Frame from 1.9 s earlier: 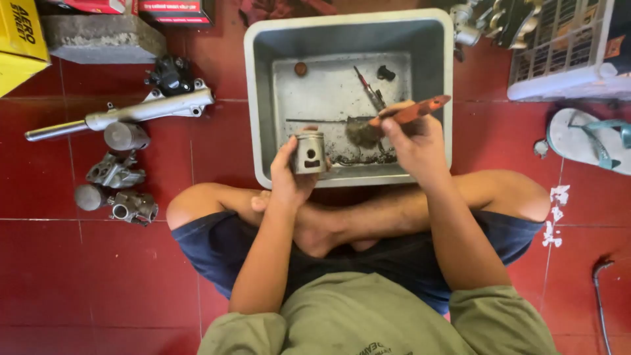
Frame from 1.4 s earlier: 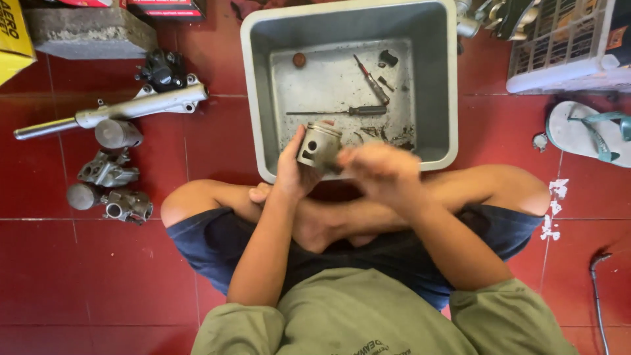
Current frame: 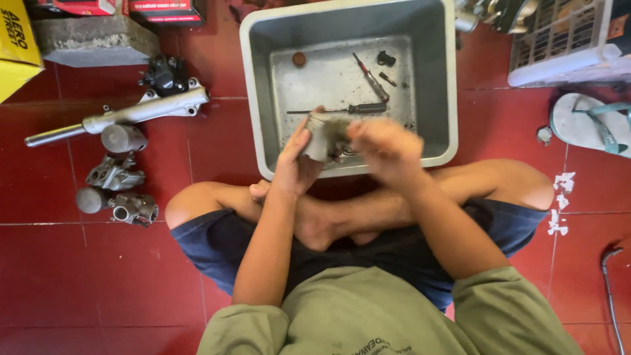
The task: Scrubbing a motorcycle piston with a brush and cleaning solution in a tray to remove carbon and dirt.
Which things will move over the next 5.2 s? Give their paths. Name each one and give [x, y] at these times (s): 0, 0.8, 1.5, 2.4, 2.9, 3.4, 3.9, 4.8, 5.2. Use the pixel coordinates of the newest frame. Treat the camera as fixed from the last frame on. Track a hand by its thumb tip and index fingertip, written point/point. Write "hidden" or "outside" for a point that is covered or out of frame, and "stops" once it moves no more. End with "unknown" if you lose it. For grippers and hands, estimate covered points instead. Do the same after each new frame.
orange-handled brush: [353, 131] [381, 107] [347, 132] [338, 150] [346, 141] [348, 134] [330, 162] [342, 137] [338, 170]
left hand: [307, 132]/[322, 109] [292, 121]/[315, 110] [308, 122]/[320, 117] [302, 117]/[318, 113] [300, 111]/[316, 120] [299, 112]/[321, 121] [295, 110]/[318, 119] [304, 115]/[319, 118] [300, 114]/[323, 122]
right hand: [348, 150]/[349, 145] [362, 113]/[370, 110] [342, 147]/[351, 151] [341, 157]/[343, 154] [344, 146]/[351, 143] [345, 146]/[347, 137] [331, 156]/[335, 153] [346, 160]/[348, 145] [339, 163]/[340, 156]

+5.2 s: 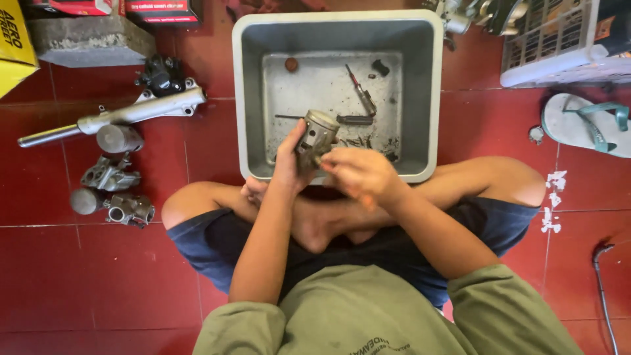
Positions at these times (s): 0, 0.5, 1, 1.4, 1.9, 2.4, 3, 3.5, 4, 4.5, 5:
orange-handled brush: [337, 172] [337, 155] [359, 131] [338, 180] [345, 148] [347, 136] [353, 129] [334, 170] [336, 162] [349, 131] [362, 141]
left hand: [299, 117]/[322, 125] [297, 115]/[317, 124] [302, 115]/[320, 119] [298, 114]/[317, 121] [295, 116]/[320, 126] [295, 118]/[320, 125] [312, 126]/[322, 119] [297, 119]/[319, 125] [302, 119]/[316, 128] [302, 123]/[316, 121] [293, 119]/[306, 116]
right hand: [338, 164]/[339, 157] [349, 171]/[342, 160] [345, 166]/[349, 156] [346, 163]/[336, 153] [347, 171]/[349, 157] [346, 158]/[345, 152] [350, 137]/[347, 136] [341, 161]/[339, 155] [344, 166]/[339, 155] [341, 149]/[347, 144] [340, 139]/[360, 138]

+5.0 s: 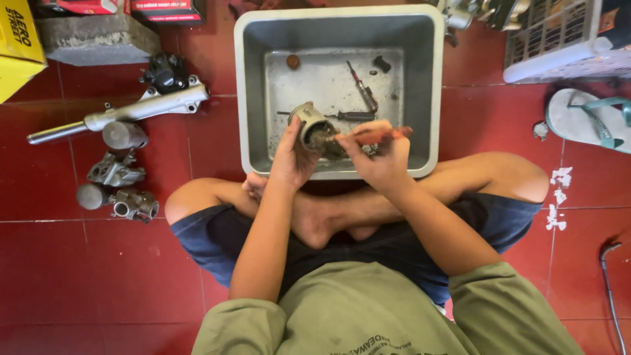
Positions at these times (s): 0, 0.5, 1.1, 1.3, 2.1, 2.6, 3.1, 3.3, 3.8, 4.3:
silver motorcycle piston with side ports: [314, 127] [310, 128] [302, 120] [310, 126] [310, 129] [301, 127] [297, 126] [301, 127] stops
orange-handled brush: [363, 137] [358, 134] [343, 141] [349, 140] [344, 138] stops
left hand: [294, 115]/[307, 112] [311, 122]/[301, 107] [296, 115]/[286, 109] [306, 119]/[295, 111] [301, 121]/[295, 112] [292, 120]/[292, 113] [280, 116]/[283, 113] [286, 121]/[284, 116] stops
right hand: [341, 135]/[361, 133] [335, 129]/[341, 135] [337, 135]/[332, 130] [337, 132]/[331, 131] [334, 135]/[340, 145] [338, 136]/[341, 148] [350, 135]/[352, 149] [341, 139]/[344, 148] stops

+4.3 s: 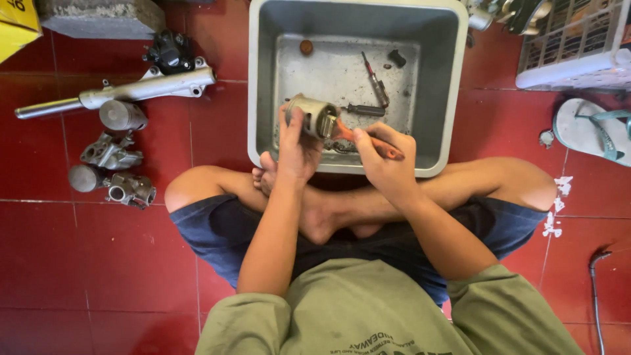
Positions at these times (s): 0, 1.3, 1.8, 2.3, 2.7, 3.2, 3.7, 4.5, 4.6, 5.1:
left hand: [300, 109]/[297, 104] [305, 109]/[298, 102] [302, 112]/[296, 105] [296, 108]/[283, 101] [308, 111]/[302, 98] [303, 109]/[297, 101] [302, 108]/[295, 97] [303, 105]/[297, 95] [294, 103]/[290, 96] [307, 109]/[303, 96]

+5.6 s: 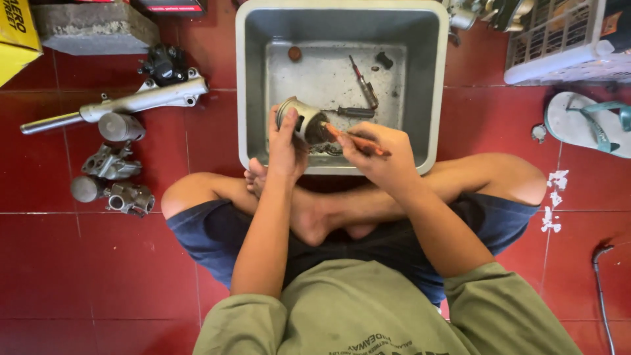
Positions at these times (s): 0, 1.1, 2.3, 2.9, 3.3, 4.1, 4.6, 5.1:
silver motorcycle piston with side ports: [302, 120] [297, 118] [312, 147] [313, 139] stops
orange-handled brush: [346, 138] [345, 126] [355, 153] [339, 166] [345, 150] [337, 166] [344, 159] [363, 139]
left hand: [291, 106]/[287, 106] [290, 114]/[281, 96] [297, 121]/[317, 119] [292, 115]/[318, 106] [290, 122]/[316, 109] [288, 115]/[318, 110] [294, 119]/[316, 104] [294, 119]/[320, 104]
right hand: [343, 138]/[348, 141] [367, 107]/[355, 122] [349, 151]/[351, 148] [338, 173]/[348, 163] [342, 168]/[347, 153] [354, 163]/[345, 156] [351, 160]/[347, 153] [356, 154]/[354, 149]

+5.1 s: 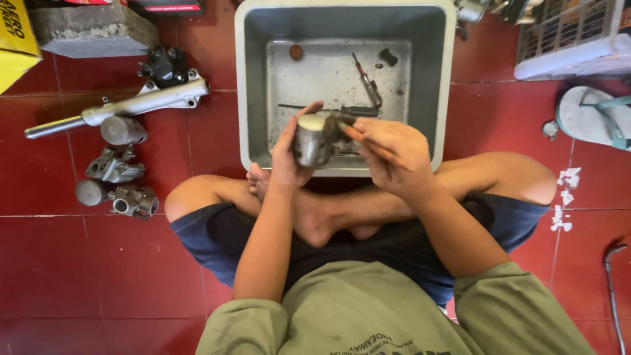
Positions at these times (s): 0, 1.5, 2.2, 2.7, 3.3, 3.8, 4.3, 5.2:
silver motorcycle piston with side ports: [314, 140] [305, 120] [311, 122] [292, 121] [290, 123] [291, 124] [295, 121] [296, 121]
orange-handled brush: [361, 138] [344, 118] stops
small red-shaft screwdriver: [368, 81] [368, 81] [372, 90] [339, 117] [331, 126] [326, 131] [327, 132] [332, 127]
left hand: [292, 119]/[319, 103] [293, 110]/[298, 88] [289, 110]/[309, 92] [257, 108]/[305, 95] [259, 109]/[300, 101] [262, 110]/[298, 93] [268, 111]/[294, 87] [275, 111]/[291, 86]
right hand: [353, 154]/[350, 150] [366, 119]/[368, 105] [381, 101]/[383, 95] [371, 117]/[358, 117] [358, 129]/[358, 115] [360, 133]/[356, 126] [358, 132]/[352, 127] [364, 130]/[358, 126]

